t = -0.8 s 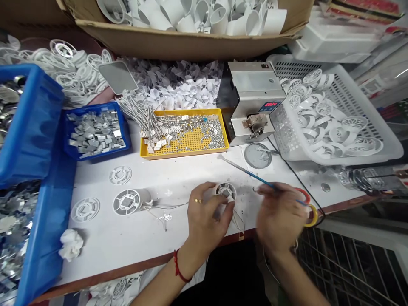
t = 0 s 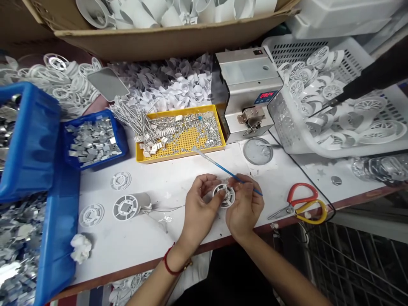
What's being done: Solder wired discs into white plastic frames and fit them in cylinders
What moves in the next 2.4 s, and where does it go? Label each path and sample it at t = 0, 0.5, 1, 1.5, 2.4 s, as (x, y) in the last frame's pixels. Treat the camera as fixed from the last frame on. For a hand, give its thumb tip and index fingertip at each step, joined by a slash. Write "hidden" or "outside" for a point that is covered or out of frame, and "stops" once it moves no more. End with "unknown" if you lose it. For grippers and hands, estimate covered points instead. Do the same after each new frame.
thin blue-handled brush: (226, 171) (228, 173) (274, 221) stops
left hand: (226, 190)/(216, 179) (219, 189)/(213, 180) (226, 204)/(211, 181) stops
right hand: (248, 183)/(235, 179) (243, 181)/(231, 177) (292, 226)/(277, 225) (276, 224)/(264, 231) (282, 224)/(271, 232)

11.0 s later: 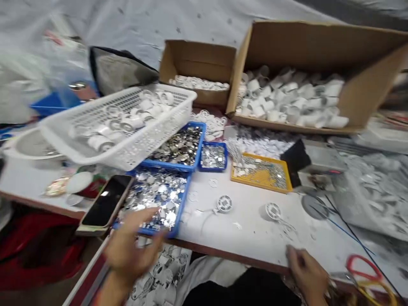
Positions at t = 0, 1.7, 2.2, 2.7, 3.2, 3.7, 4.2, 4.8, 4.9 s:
white cylinder with frame and wires: (224, 205) (224, 205) (224, 205) (224, 205) (239, 216) (242, 226) (245, 228) (253, 236) (251, 234)

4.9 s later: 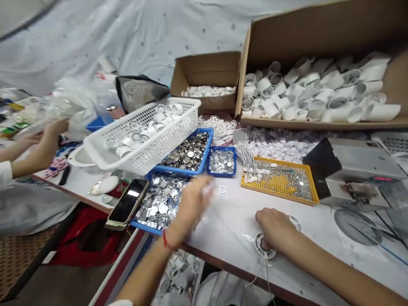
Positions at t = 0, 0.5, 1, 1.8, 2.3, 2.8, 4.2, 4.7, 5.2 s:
white cylinder with frame and wires: (295, 225) (295, 225) (295, 225) (296, 215) (294, 216) (295, 216) hidden hidden hidden
white cylinder with frame and wires: (265, 246) (263, 238) (263, 238) hidden hidden (275, 233) hidden hidden hidden
small shiny metal plate: hidden hidden (303, 193) (292, 213) hidden hidden hidden hidden hidden
left hand: (215, 187)/(217, 181) (196, 144)/(194, 144) (320, 197)/(310, 187) (285, 219)/(295, 208) (290, 223)/(296, 211) (292, 241)/(278, 205) (139, 138)/(135, 139) (146, 144)/(142, 140) (224, 192)/(229, 184)
right hand: (274, 242)/(263, 228) (282, 226)/(292, 234) (321, 209)/(317, 201) (295, 218)/(295, 214) (295, 214)/(300, 211) (295, 221)/(297, 215) unknown

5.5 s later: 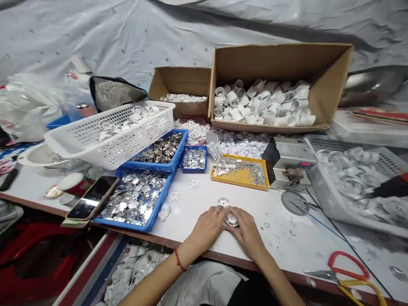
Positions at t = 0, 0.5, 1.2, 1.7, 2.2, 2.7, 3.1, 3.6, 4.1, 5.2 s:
round white plastic frame: (197, 184) (212, 217) (207, 222) (207, 222) (207, 222) (207, 222) (207, 222) (215, 229) (218, 233) (230, 242)
metal disc with wire: hidden hidden hidden hidden (184, 167) (242, 253) (252, 252) (246, 231) (245, 242) (230, 242)
left hand: (223, 223)/(229, 212) (218, 223)/(215, 204) (171, 180)/(171, 176) (167, 153)/(164, 148) (191, 168)/(188, 167) (238, 252)/(240, 245) (224, 247)/(218, 229) (226, 238)/(217, 219) (231, 250)/(220, 224) (233, 242)/(228, 228)
right hand: (228, 223)/(228, 205) (233, 223)/(235, 209) (234, 229)/(237, 213) (238, 224)/(240, 214) (239, 233)/(245, 216) (236, 254)/(238, 249) (250, 250)/(249, 252) (245, 232)/(243, 230) (244, 243)/(242, 239) (228, 239)/(225, 230)

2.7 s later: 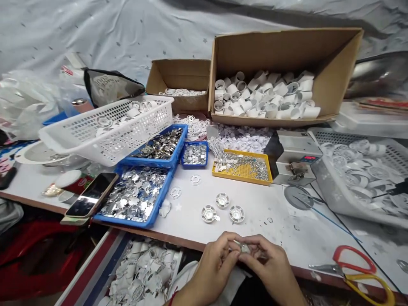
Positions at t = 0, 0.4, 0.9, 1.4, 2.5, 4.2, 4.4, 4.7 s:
round white plastic frame: (208, 214) (208, 214) (216, 225) (220, 229) (233, 237) (208, 222) stops
metal disc with wire: (245, 248) (255, 247) (249, 226) (248, 238) (233, 237) (208, 221) stops
left hand: (241, 247)/(243, 240) (226, 243)/(219, 224) (228, 234)/(219, 215) (233, 245)/(222, 219) (236, 238)/(231, 223) unknown
right hand: (239, 249)/(240, 244) (253, 245)/(252, 247) (248, 227)/(246, 225) (248, 238)/(245, 235) (230, 234)/(227, 225) unknown

